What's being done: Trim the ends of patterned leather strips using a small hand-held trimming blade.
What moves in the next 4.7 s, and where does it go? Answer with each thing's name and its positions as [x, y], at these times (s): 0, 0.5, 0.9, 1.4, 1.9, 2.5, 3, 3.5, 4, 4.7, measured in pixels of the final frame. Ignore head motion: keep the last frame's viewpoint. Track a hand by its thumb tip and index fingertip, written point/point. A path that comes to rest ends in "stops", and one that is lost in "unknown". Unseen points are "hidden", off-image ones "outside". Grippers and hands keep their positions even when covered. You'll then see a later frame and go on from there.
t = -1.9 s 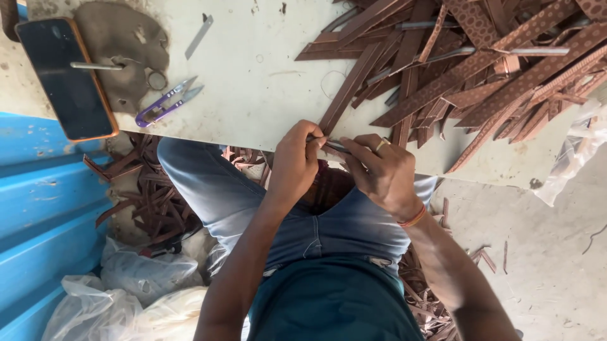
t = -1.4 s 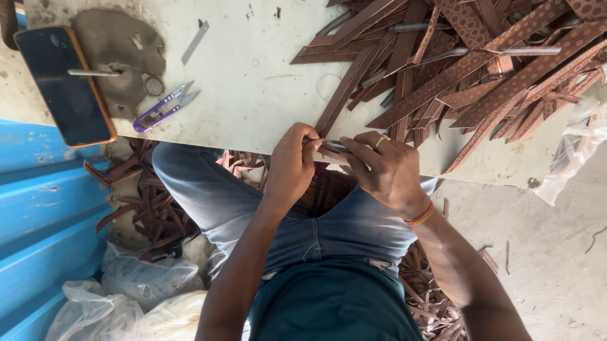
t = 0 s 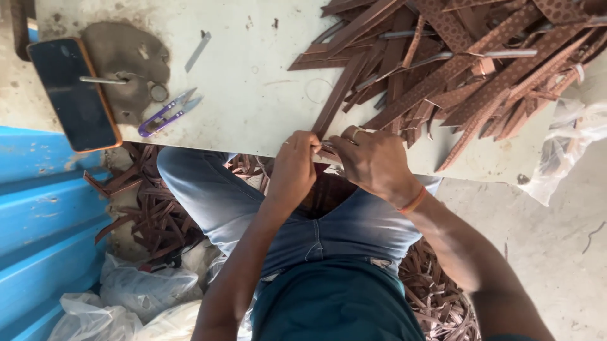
dark green thread snips: [328, 145] [343, 149] [351, 147] [336, 144] [358, 144] [348, 153] [330, 143] [345, 148] [343, 147] [342, 155]
left hand: [312, 149]/[314, 144] [306, 143]/[308, 141] [323, 143]/[318, 136] [316, 143]/[315, 137] [314, 143]/[313, 138] [307, 143]/[306, 138] [308, 145]/[309, 140] [299, 140]/[299, 140] [298, 141]/[295, 139] [296, 141]/[294, 139]
right hand: [338, 145]/[333, 140] [336, 149]/[344, 135] [341, 148]/[350, 134] [341, 146]/[338, 134] [338, 152]/[348, 129] [341, 151]/[351, 136] [340, 145]/[336, 133] [339, 154]/[342, 139] [336, 152]/[343, 132] [326, 156]/[339, 136]

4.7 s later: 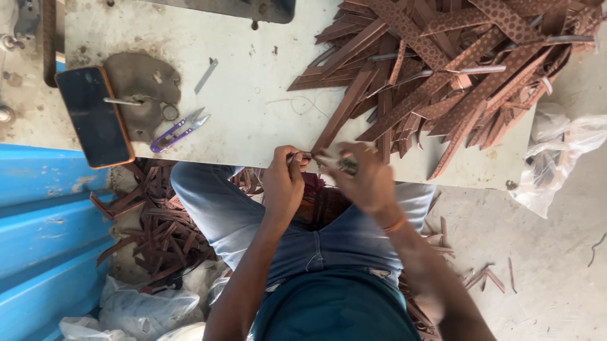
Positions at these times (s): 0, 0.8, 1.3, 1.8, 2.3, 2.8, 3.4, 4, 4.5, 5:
dark green thread snips: [341, 165] [183, 309] [330, 241] [534, 147] [375, 187] [355, 158] [352, 164] [358, 165] [258, 230] [369, 181]
brown V-shaped leather strap: [322, 145] [151, 268] hidden hidden hidden hidden hidden hidden hidden hidden
brown V-shaped leather strap: [531, 40] [531, 40] [540, 43] [519, 77] [297, 180] [314, 153] [314, 152] [318, 156] [208, 222] hidden
thin leather offcut: hidden hidden hidden hidden hidden hidden [322, 163] [291, 160] hidden hidden
left hand: [299, 154]/[297, 152] [325, 197]/[321, 192] [306, 187]/[299, 178] [313, 195]/[312, 189] [306, 173]/[310, 161] [317, 163]/[307, 142] [320, 165]/[319, 157] [275, 159]/[278, 149] [298, 199]/[298, 199] [290, 176]/[290, 169]
right hand: [327, 166]/[338, 148] [201, 312]/[175, 296] [498, 81]/[503, 83] [532, 117]/[526, 111] [340, 193]/[346, 173] [340, 159]/[343, 150] [343, 168]/[346, 153] [347, 166]/[353, 159] [260, 235]/[249, 220] [398, 154]/[393, 141]

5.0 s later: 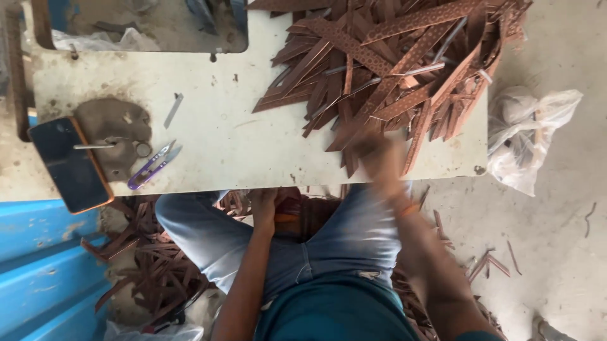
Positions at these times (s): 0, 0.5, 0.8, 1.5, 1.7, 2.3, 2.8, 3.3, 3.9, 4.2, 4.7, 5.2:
dark green thread snips: [335, 177] [440, 108] [315, 211] [317, 176] [336, 163] [229, 296] [485, 7] [314, 192] [331, 173] [332, 170] [316, 192] [321, 169]
brown V-shaped leather strap: [422, 19] [329, 113] [267, 176] [262, 158] [285, 164] [143, 287] hidden hidden hidden hidden hidden hidden
brown V-shaped leather strap: [422, 47] [422, 47] [422, 47] [422, 47] [422, 47] [422, 47] [438, 32] [268, 163] [275, 153] [280, 155] [273, 158] [274, 160]
thin leather offcut: hidden hidden [300, 172] [284, 170] [232, 161] hidden hidden hidden hidden hidden hidden hidden
thin leather offcut: hidden hidden hidden hidden hidden hidden hidden [295, 160] [308, 155] hidden hidden hidden
left hand: [273, 187]/[272, 182] [285, 193]/[292, 192] [281, 184]/[291, 175] [283, 171]/[282, 169] [222, 168]/[229, 167] [282, 198]/[284, 198] [281, 189]/[283, 191] [268, 196]/[284, 195] [305, 168]/[296, 159] [296, 171]/[290, 168] [294, 178]/[283, 171] [279, 174]/[279, 173]
right hand: [364, 149]/[357, 138] [431, 92]/[441, 77] [314, 202]/[301, 191] [311, 179]/[310, 168] [322, 165]/[327, 161] [233, 279]/[203, 266] [470, 9]/[476, 3] [315, 179]/[298, 170] [321, 171]/[318, 160] [315, 165]/[317, 158] [310, 188]/[300, 178] [313, 170]/[314, 161]

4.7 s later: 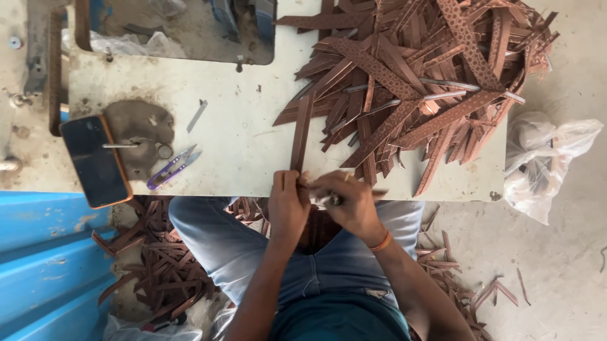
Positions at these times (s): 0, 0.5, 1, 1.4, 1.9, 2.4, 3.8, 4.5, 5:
dark green thread snips: [330, 200] [336, 177] [328, 184] [313, 176] [312, 176] [312, 174] [312, 175] [316, 178] [299, 173]
left hand: [308, 185]/[298, 177] [294, 179]/[293, 178] [296, 176]/[296, 173] [296, 175]/[295, 171] [292, 179]/[294, 174] [290, 181]/[293, 174] [291, 170]/[294, 173] [280, 179]/[285, 173] [281, 182]/[286, 174]
right hand: [324, 195]/[315, 185] [327, 178]/[329, 169] [320, 186]/[323, 169] [322, 178]/[320, 172] [320, 176]/[317, 171] [318, 177]/[318, 170] [314, 176]/[315, 174] [314, 180]/[316, 166] [307, 176]/[308, 168]

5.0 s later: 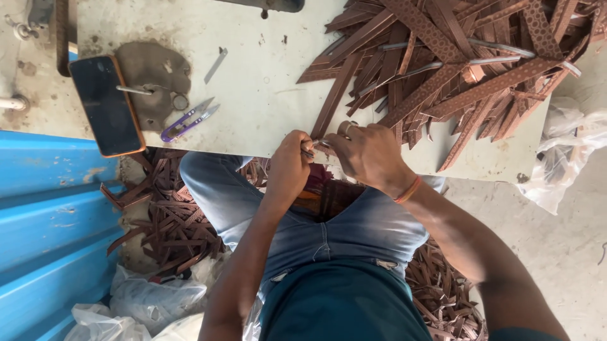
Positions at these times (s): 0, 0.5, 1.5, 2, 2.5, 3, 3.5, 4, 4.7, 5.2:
dark green thread snips: [322, 143] [326, 146] [342, 146] [328, 147] [332, 146] [325, 147] [341, 167] [331, 172] [316, 151] [319, 142]
brown V-shaped leather strap: [319, 131] [318, 132] [323, 133] [324, 134] [324, 134] [321, 135] [306, 155] [298, 154] [306, 140] [305, 139]
thin leather offcut: hidden hidden hidden [305, 158] [304, 160] [303, 162] [270, 174] [278, 183] [288, 160] [286, 161]
left hand: [301, 151]/[307, 143] [300, 145]/[307, 144] [313, 150]/[307, 140] [314, 146]/[309, 146] [312, 146]/[309, 146] [312, 148]/[310, 146] [288, 165]/[292, 162] [286, 171]/[290, 167] [292, 151]/[293, 151] [288, 151]/[292, 153]
right hand: [330, 147]/[331, 139] [335, 146]/[331, 139] [332, 152]/[339, 131] [335, 149]/[335, 141] [337, 148]/[334, 141] [332, 148]/[329, 143] [344, 163]/[335, 156] [341, 167]/[331, 159] [319, 155]/[320, 143] [320, 147]/[318, 144]

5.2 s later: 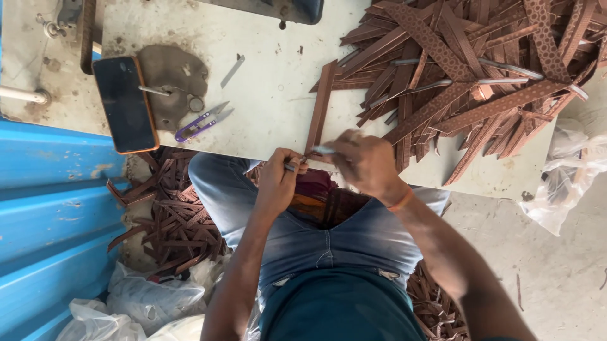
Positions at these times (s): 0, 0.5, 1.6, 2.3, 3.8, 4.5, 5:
dark green thread snips: [325, 151] [334, 187] [345, 159] [342, 127] [331, 148] stops
brown V-shaped leather strap: [312, 147] [298, 168] hidden hidden hidden hidden hidden
brown V-shaped leather strap: [465, 82] [465, 82] [309, 132] [311, 132] [319, 132] stops
left hand: [295, 158]/[298, 159] [277, 200]/[281, 192] [339, 202]/[338, 195] [318, 148]/[311, 139] [314, 156]/[310, 145] [314, 150]/[309, 144] [314, 151]/[312, 148]
right hand: [326, 156]/[324, 152] [325, 193]/[320, 176] [337, 154]/[336, 143] [330, 126]/[346, 111] [340, 150]/[340, 143] [339, 151]/[334, 141] [339, 150]/[336, 138]

